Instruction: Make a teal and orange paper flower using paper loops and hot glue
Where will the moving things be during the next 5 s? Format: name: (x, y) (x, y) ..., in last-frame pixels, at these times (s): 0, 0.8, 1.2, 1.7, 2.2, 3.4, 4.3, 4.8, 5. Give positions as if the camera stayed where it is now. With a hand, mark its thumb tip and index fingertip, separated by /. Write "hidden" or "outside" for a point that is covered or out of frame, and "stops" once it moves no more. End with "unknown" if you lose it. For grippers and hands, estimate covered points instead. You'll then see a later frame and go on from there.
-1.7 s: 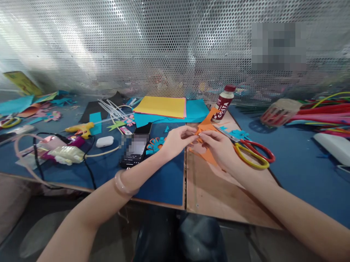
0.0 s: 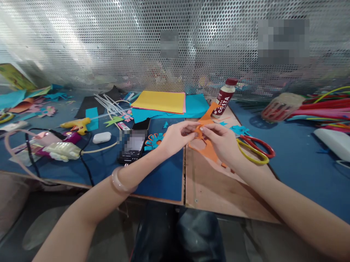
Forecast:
left hand: (197, 135)/(201, 125) (197, 140)/(201, 126) (194, 137)/(196, 125) (201, 131)/(200, 137) (201, 129)/(195, 132) (200, 130)/(195, 130) (197, 126)/(196, 130) stops
right hand: (201, 129)/(202, 129) (202, 129)/(201, 133) (194, 135)/(197, 138) (203, 143)/(194, 130) (198, 132)/(200, 133) (199, 132)/(202, 132) (199, 138)/(194, 135) stops

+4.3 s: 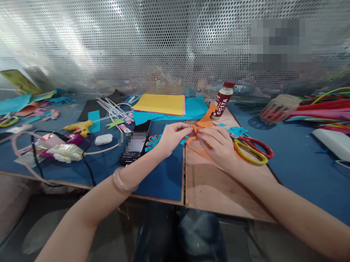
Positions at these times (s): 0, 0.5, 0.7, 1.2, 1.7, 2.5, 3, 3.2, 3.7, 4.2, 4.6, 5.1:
left hand: (195, 128)/(195, 131) (196, 127)/(196, 130) (197, 127)/(196, 130) (195, 130)/(194, 130) (194, 129)/(194, 130) (196, 131)/(196, 131) (201, 140)/(199, 131) (200, 140)/(198, 130) (199, 134)/(197, 128) (198, 137)/(198, 126) (202, 139)/(197, 126) (200, 135)/(198, 128)
right hand: (198, 139)/(193, 136) (198, 140)/(194, 136) (198, 138)/(195, 136) (201, 132)/(200, 130) (200, 133)/(199, 133) (198, 133)/(199, 130) (200, 131)/(200, 128) (199, 131)/(198, 128) (201, 130)/(201, 129) (202, 129)/(201, 129) stops

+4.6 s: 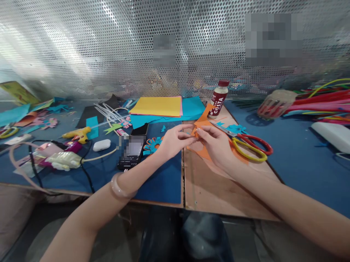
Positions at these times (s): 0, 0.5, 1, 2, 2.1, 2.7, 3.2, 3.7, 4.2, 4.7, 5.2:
left hand: (198, 139)/(194, 127) (196, 135)/(195, 128) (199, 140)/(198, 143) (201, 139)/(201, 145) (202, 140)/(201, 146) (195, 133)/(193, 135) (194, 135)/(192, 137) (192, 129)/(192, 134) (194, 133)/(195, 131) stops
right hand: (198, 130)/(197, 130) (199, 129)/(199, 130) (198, 130)/(199, 130) (197, 131)/(197, 137) (197, 131)/(198, 138) (196, 129)/(196, 131) (195, 134)/(193, 123) (195, 134)/(194, 132) (197, 130)/(196, 130) stops

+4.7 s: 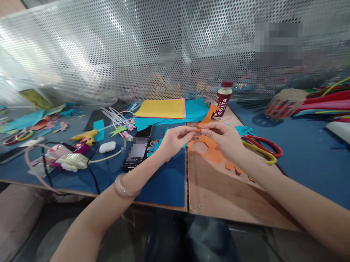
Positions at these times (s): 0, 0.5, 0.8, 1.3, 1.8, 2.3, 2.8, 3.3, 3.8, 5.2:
left hand: (198, 133)/(200, 131) (198, 132)/(198, 132) (198, 130)/(199, 132) (199, 132)/(200, 131) (198, 131)/(200, 131) (199, 131)/(198, 131) (198, 131)/(197, 132) (199, 134)/(198, 133) (197, 132)/(196, 132) (199, 134)/(194, 135)

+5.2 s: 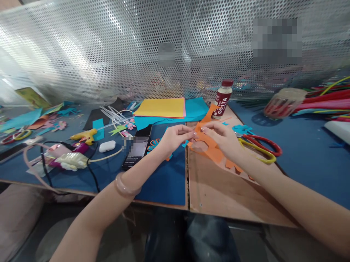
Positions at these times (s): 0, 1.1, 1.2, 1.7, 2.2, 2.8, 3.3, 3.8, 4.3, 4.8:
small folded orange paper piece: (198, 131) (194, 136) (194, 135) (194, 137) (194, 137) (196, 136) (197, 135) (197, 134) stops
left hand: (199, 133)/(194, 134) (195, 136)/(192, 140) (195, 136)/(192, 140) (195, 136)/(191, 141) (195, 136)/(191, 141) (197, 137)/(194, 140) (199, 136)/(197, 139) (196, 140)/(198, 139) (197, 134)/(196, 137) (197, 134)/(195, 134)
right hand: (201, 128)/(202, 130) (200, 143)/(193, 141) (199, 144)/(193, 141) (201, 144)/(193, 142) (199, 144)/(195, 142) (201, 142)/(197, 141) (200, 138)/(200, 138) (199, 137)/(200, 136) (201, 137)/(196, 134) (199, 131)/(201, 131)

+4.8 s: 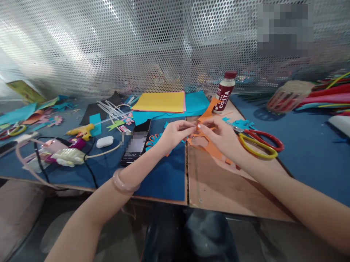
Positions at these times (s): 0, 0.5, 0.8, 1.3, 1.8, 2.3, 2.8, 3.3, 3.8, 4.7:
right hand: (199, 126)/(201, 126) (199, 128)/(202, 123) (200, 126)/(200, 128) (200, 131)/(199, 132) (201, 129)/(203, 130) (201, 129)/(202, 131) (201, 132)/(199, 132) (200, 134)/(194, 131) stops

